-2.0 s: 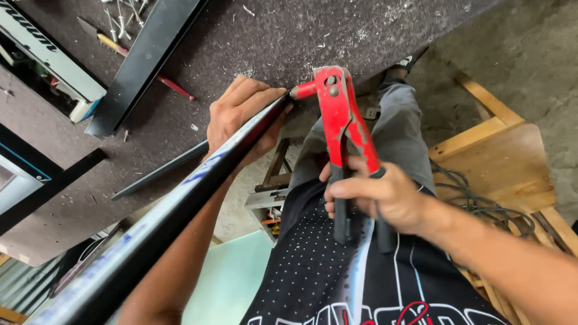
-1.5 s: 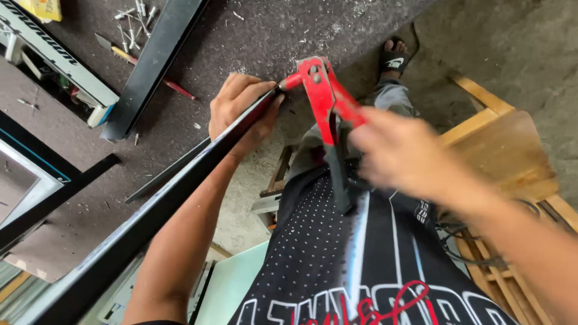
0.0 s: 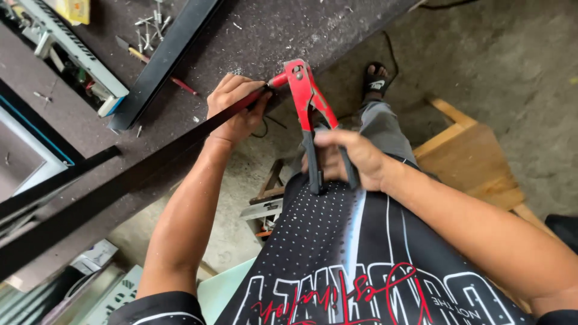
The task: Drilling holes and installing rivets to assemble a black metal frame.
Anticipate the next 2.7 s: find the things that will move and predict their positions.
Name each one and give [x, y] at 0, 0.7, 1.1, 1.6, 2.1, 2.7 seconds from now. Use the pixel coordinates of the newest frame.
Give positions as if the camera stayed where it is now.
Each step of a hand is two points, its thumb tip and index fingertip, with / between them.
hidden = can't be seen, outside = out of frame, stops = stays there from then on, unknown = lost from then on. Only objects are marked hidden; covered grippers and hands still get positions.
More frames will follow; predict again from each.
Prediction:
red hand rivet gun: [312, 110] [307, 94] [309, 65] outside outside outside
black metal frame: [135, 176] [105, 156] outside outside [180, 37] outside
left hand: [267, 94]/[263, 85] [266, 90]/[258, 83] [260, 77]/[253, 68] [254, 86]/[242, 73] [271, 107]/[257, 83] [228, 148]/[195, 120]
right hand: [317, 131]/[308, 142] [310, 137]/[317, 146] [318, 114]/[327, 116] [379, 39]/[411, 25] outside unknown

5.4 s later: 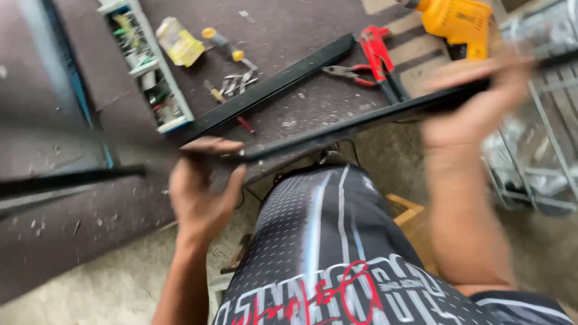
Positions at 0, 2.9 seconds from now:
black metal frame: [325, 135] [247, 133]
left hand: [241, 165]/[211, 141] [140, 287]/[115, 286]
right hand: [522, 52]/[486, 85] [341, 49]/[352, 46]

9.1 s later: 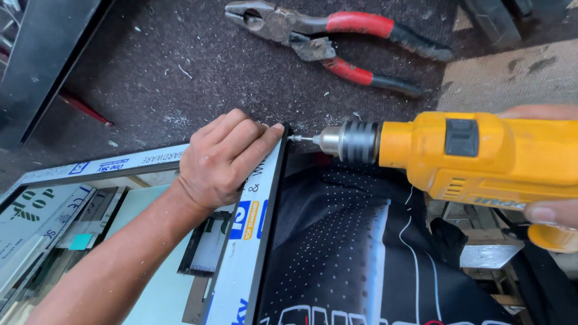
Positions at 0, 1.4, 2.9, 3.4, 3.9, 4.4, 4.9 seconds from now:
black metal frame: [248, 221] [249, 218] [250, 221] [241, 234] [226, 249] [224, 256] [183, 265]
yellow electric drill: [483, 158] [483, 170] [462, 208] [493, 98] [457, 223] [477, 192] hidden
left hand: [266, 163]/[279, 124] [267, 153]/[275, 122] [270, 163]/[276, 126] [274, 158]/[282, 128] [275, 150]/[283, 131] [275, 148]/[287, 132] [277, 154]/[284, 135]
right hand: [515, 217]/[478, 149] [506, 214]/[502, 136] [476, 255]/[476, 172] [510, 143]/[475, 67] [480, 270]/[465, 172] [478, 226]/[468, 148] outside

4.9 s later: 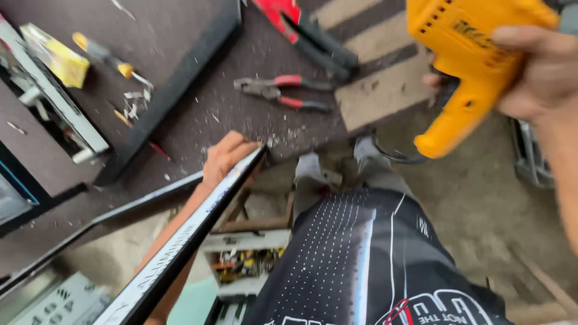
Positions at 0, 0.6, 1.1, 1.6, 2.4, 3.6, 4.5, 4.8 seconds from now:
red hand rivet gun: [298, 29] [298, 29] [298, 29] [298, 29] [298, 29] [382, 171] [325, 177] [321, 177]
black metal frame: [199, 226] [207, 257] [226, 228] [224, 208] [212, 216] [129, 101] [118, 70] [116, 150]
yellow electric drill: [474, 50] outside [443, 49] stops
small silver rivet: [123, 9] [123, 9] [125, 12] [236, 101] [268, 136] hidden hidden hidden
left hand: [258, 157]/[260, 143] [256, 162]/[262, 148] [257, 159]/[264, 144] [256, 145]/[261, 132] [255, 144]/[259, 130] [268, 135]/[257, 125] [264, 127]/[256, 117] [264, 130]/[258, 126]
right hand: [484, 38]/[444, 15] outside [131, 25]/[136, 12] [240, 92]/[237, 90] [274, 133]/[276, 132] [370, 163]/[395, 153] [330, 125]/[327, 145] [322, 130]/[320, 150]

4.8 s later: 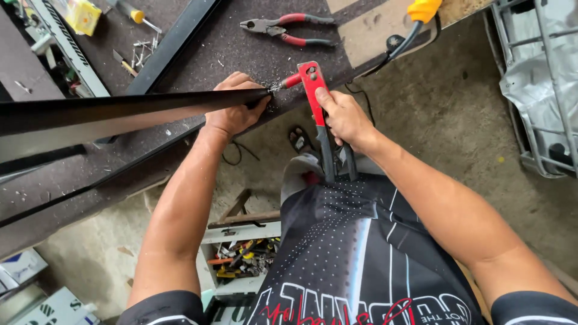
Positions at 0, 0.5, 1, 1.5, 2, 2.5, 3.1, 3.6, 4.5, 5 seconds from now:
red hand rivet gun: [322, 113] [314, 104] [308, 84] [301, 79] [294, 78] [298, 86] [300, 86] [292, 96] [292, 100] [287, 104]
black metal frame: [135, 113] [153, 142] [206, 174] [235, 166] [236, 163] [227, 168] [215, 177] [213, 178] [185, 177] [185, 180]
left hand: [267, 98]/[261, 94] [269, 98]/[266, 93] [269, 106]/[268, 94] [264, 105]/[266, 94] stops
right hand: [319, 89]/[318, 112] [307, 104]/[312, 113] [305, 113]/[317, 124] [300, 117]/[319, 128] [300, 112]/[315, 130] [308, 152]/[298, 152] [322, 124]/[322, 135] [286, 151]/[292, 156] [293, 137]/[286, 150] [275, 150]/[283, 158]

